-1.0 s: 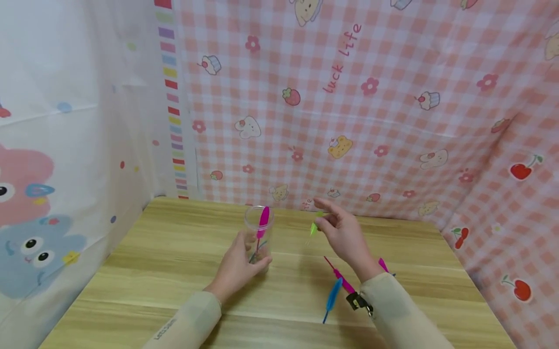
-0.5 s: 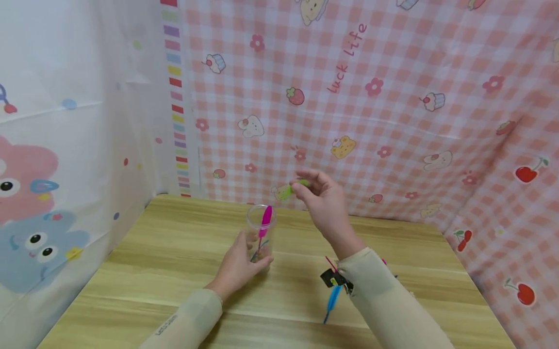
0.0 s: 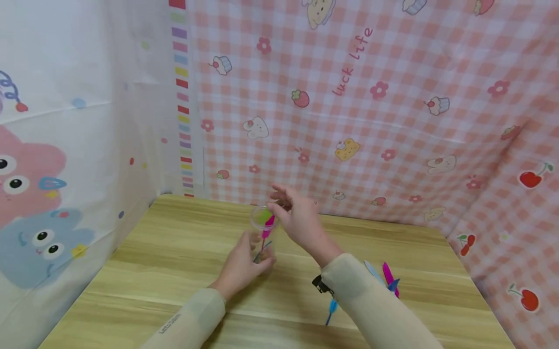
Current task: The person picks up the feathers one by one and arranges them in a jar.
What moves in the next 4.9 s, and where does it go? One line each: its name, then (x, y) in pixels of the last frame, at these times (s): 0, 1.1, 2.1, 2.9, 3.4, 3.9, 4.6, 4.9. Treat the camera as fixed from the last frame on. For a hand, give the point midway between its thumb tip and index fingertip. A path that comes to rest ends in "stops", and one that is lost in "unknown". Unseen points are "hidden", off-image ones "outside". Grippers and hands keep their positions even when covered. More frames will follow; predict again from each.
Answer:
lime green feather: (265, 216) (258, 257) stops
bright blue feather: (333, 307) (329, 294) (283, 213) (270, 225) (255, 249) stops
right hand: (270, 192) (333, 288) (289, 205) (276, 215) (279, 213) (332, 235) (324, 262) (321, 264)

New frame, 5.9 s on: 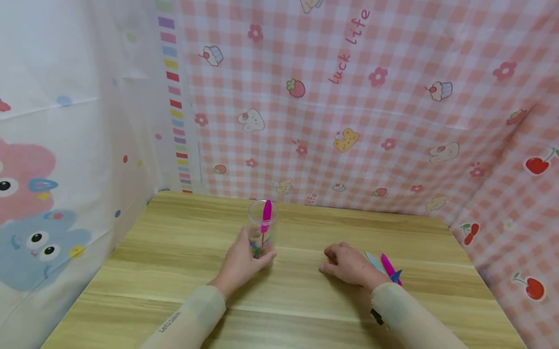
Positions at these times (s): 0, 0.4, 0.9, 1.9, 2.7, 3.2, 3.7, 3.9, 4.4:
magenta feather: (333, 259) (343, 272) (342, 272) (314, 209) (266, 206) (254, 240) stops
pale blue feather: (374, 262) (374, 262) (374, 262) (374, 262) (374, 262) (374, 262) (374, 262) (376, 263) (352, 263)
magenta feather: (388, 267) (388, 267) (388, 267) (388, 267) (388, 267) (388, 267) (388, 267) (384, 265) (361, 269)
dark blue feather: (396, 277) (396, 277) (396, 277) (396, 277) (396, 277) (396, 277) (396, 277) (392, 295) (385, 302)
right hand: (319, 256) (323, 256) (340, 271) (318, 208) (265, 199) (305, 204) unknown

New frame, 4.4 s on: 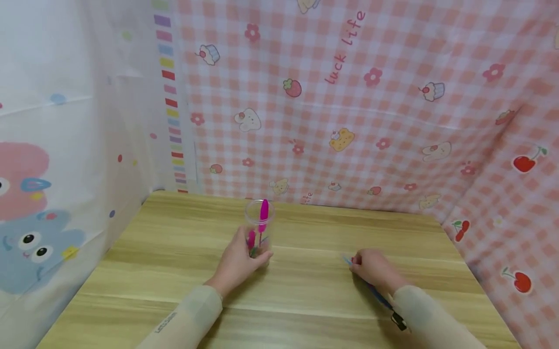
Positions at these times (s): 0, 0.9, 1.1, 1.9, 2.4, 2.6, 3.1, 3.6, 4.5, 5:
pale blue feather: (348, 261) (310, 206) (291, 206) (282, 217) (275, 220) (275, 221) (271, 212) (263, 228) (270, 203) hidden
magenta feather: (361, 265) (322, 274) (322, 274) (322, 274) (322, 274) (322, 274) hidden hidden hidden (324, 274)
dark blue feather: (380, 298) (313, 299) stops
right hand: (347, 263) (306, 209) (289, 208) (282, 215) (275, 219) (274, 220) (271, 213) (266, 225) (276, 198) (318, 260)

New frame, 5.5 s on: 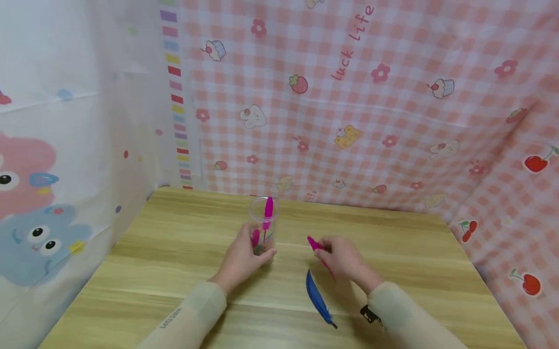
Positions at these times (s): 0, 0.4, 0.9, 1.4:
magenta feather: (319, 251) (276, 191) (258, 240) (258, 240)
dark blue feather: (317, 299) (317, 299) (317, 299) (313, 285)
right hand: (310, 237) (277, 188) (306, 272) (296, 261)

